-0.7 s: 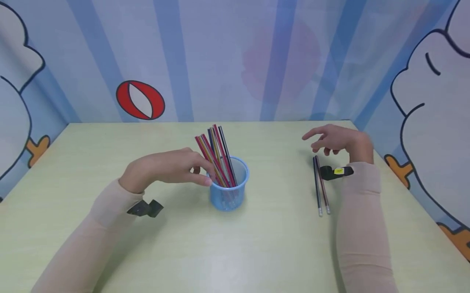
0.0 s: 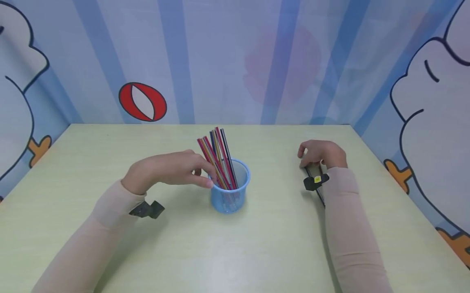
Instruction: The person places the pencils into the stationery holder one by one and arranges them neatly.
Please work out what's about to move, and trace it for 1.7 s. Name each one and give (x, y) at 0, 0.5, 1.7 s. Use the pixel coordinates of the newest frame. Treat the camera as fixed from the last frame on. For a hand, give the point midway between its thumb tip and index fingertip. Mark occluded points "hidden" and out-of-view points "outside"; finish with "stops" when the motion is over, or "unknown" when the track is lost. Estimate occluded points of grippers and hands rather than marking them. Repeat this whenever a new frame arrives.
dark blue striped pencil: (316, 190) (308, 187) (274, 129)
right hand: (294, 161) (282, 160) (295, 97)

